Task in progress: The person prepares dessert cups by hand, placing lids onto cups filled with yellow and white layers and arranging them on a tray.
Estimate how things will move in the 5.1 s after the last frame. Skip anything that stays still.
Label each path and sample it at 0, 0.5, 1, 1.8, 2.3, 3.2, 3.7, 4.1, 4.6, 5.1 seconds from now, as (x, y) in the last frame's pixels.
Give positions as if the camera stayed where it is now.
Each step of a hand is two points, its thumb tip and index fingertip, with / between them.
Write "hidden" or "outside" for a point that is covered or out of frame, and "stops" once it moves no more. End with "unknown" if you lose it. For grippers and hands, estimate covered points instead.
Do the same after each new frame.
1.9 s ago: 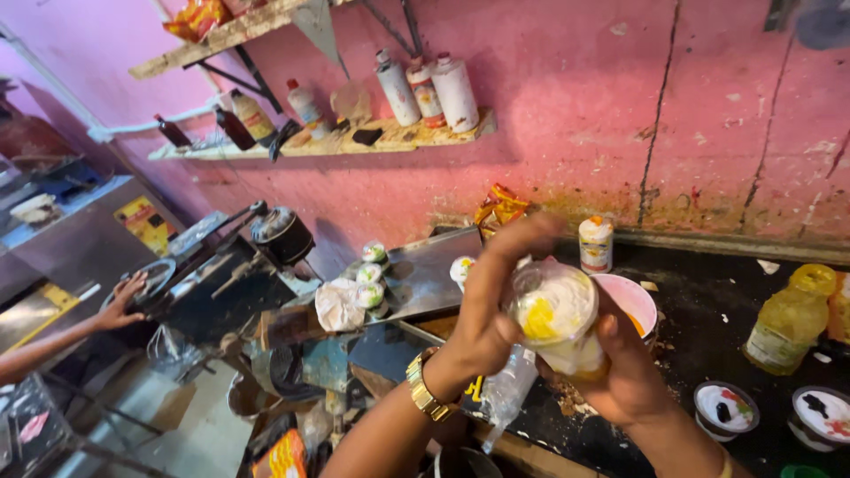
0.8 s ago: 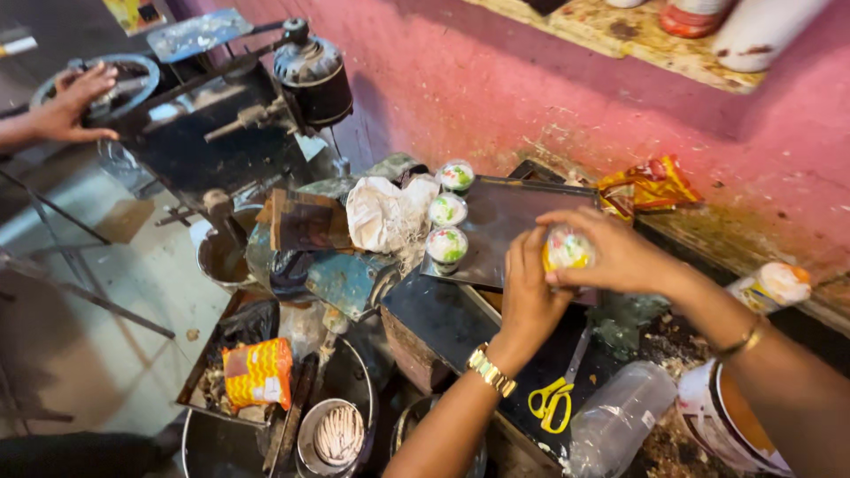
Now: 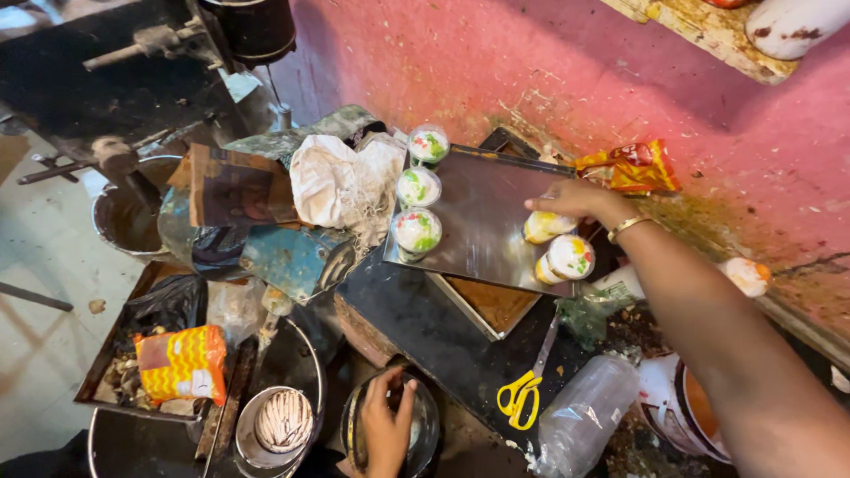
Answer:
clear plastic sleeve of lids: (586, 416) (586, 416) (586, 416) (586, 416) (586, 416) (580, 399) (560, 413) (602, 427) (597, 437) (597, 437)
left hand: (411, 383)/(400, 370) (427, 383)/(417, 372) (532, 426)/(529, 425) outside (538, 476)/(528, 468) (550, 457)/(540, 455) (528, 470)/(522, 471) outside outside outside
right hand: (532, 210)/(547, 205) (542, 207)/(549, 196) (651, 454)/(633, 453) outside outside (564, 450)/(570, 406) (555, 458)/(563, 410) outside/(601, 445) outside outside

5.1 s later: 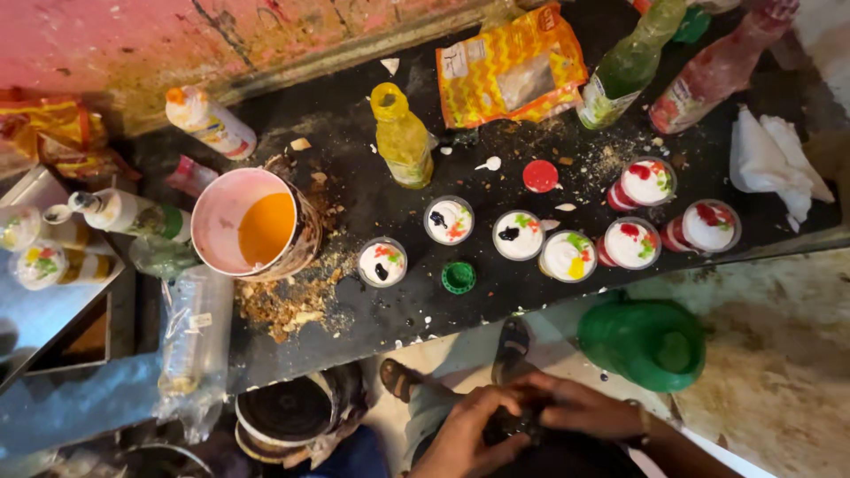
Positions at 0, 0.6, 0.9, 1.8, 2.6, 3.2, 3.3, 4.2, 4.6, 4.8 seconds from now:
yellow and white layered dessert cup: (567, 256) (567, 263) (573, 273) (423, 420) (417, 413) (378, 373) (360, 372) hidden hidden hidden
clear plastic dome lid: (511, 422) (487, 449) (435, 432) outside outside (316, 380) (295, 365) hidden hidden hidden
left hand: (525, 441)/(515, 408) (493, 453)/(487, 422) (412, 415)/(436, 394) outside/(378, 339) outside/(375, 363) unknown
right hand: (544, 419)/(516, 387) (541, 275)/(588, 253) (545, 285)/(597, 263) (443, 456)/(426, 303) (397, 434)/(401, 272) (402, 391)/(382, 154) (394, 391)/(370, 142) unknown

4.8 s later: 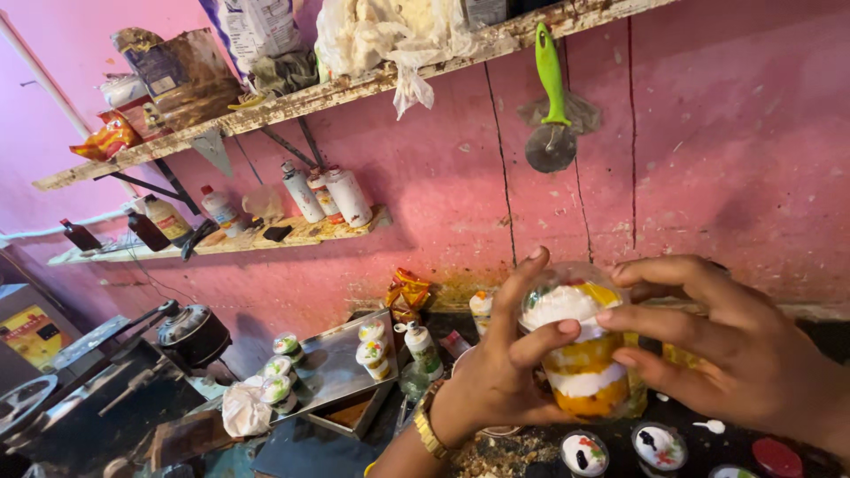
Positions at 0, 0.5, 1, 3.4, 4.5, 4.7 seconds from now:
yellow and white layered dessert cup: (580, 352) (563, 369) (543, 380) (364, 319) stops
clear plastic dome lid: (571, 300) (561, 302) (536, 310) (362, 315) stops
left hand: (596, 417)/(570, 325) (573, 458)/(523, 321) (551, 457)/(480, 308) (369, 333)/(365, 323) outside outside
right hand: (633, 359)/(618, 315) (626, 334)/(625, 299) (602, 345)/(602, 314) outside outside (429, 442)/(417, 433)

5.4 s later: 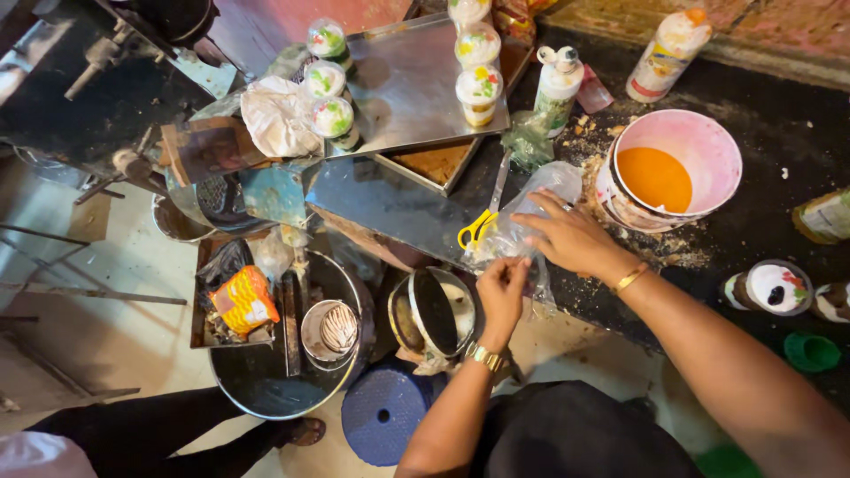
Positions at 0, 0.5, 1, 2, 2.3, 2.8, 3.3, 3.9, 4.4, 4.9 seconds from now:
brown and white layered dessert cup: (769, 288) (769, 288) (769, 288) outside outside outside outside outside outside hidden
clear plastic dome lid: hidden (490, 273) (591, 359) outside outside outside outside outside hidden hidden
clear plastic sleeve of lids: (531, 215) (528, 212) (510, 231) stops
left hand: (528, 259)/(524, 264) (502, 276)/(497, 281) (588, 355)/(590, 362) outside outside outside outside outside unknown
right hand: (529, 247)/(514, 215) (526, 245)/(520, 206) (600, 385)/(590, 341) outside outside outside outside unknown

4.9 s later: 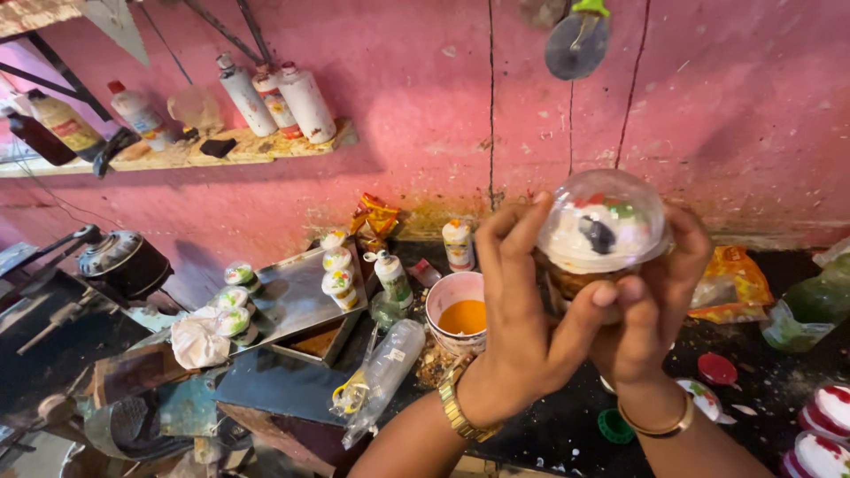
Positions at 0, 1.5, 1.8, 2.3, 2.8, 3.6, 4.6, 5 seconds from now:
brown and white layered dessert cup: (598, 248) (654, 245) (648, 243) (652, 254) (664, 258) (666, 251) (664, 246) (648, 242)
clear plastic dome lid: (602, 219) (647, 208) (631, 214) (637, 231) (649, 237) (652, 231) (654, 218) (637, 205)
left hand: (601, 282)/(540, 205) (667, 267)/(703, 223) (665, 264)/(688, 219) (685, 297)/(692, 206) (684, 314)/(705, 210) (690, 297)/(708, 173) (697, 273)/(746, 223) (655, 259)/(721, 197)
right hand: (633, 284)/(662, 219) (642, 269)/(686, 206) (634, 277)/(680, 210) (618, 294)/(686, 233) (629, 298)/(701, 235) (619, 289)/(705, 229) (643, 264)/(697, 216) (609, 261)/(694, 212)

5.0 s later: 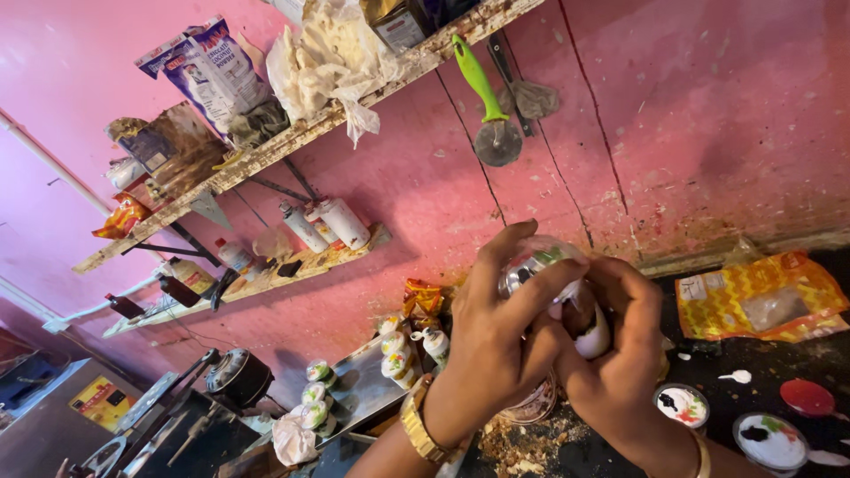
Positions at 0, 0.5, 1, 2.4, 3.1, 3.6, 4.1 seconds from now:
brown and white layered dessert cup: (560, 303) (571, 296) (565, 301) (578, 318) (571, 319) (591, 311) (595, 294)
clear plastic dome lid: (542, 275) (558, 270) (553, 273) (556, 298) (550, 296) (578, 293) (588, 274)
left hand: (554, 319)/(575, 264) (557, 320)/(570, 270) (560, 315)/(565, 269) (560, 343)/(556, 293) (579, 334)/(576, 292) (596, 343)/(609, 293) (601, 320)/(624, 278)
right hand: (550, 321)/(605, 266) (567, 314)/(608, 253) (586, 306)/(592, 248) (564, 340)/(610, 276) (576, 334)/(605, 291) (605, 327)/(628, 271) (617, 306)/(633, 256)

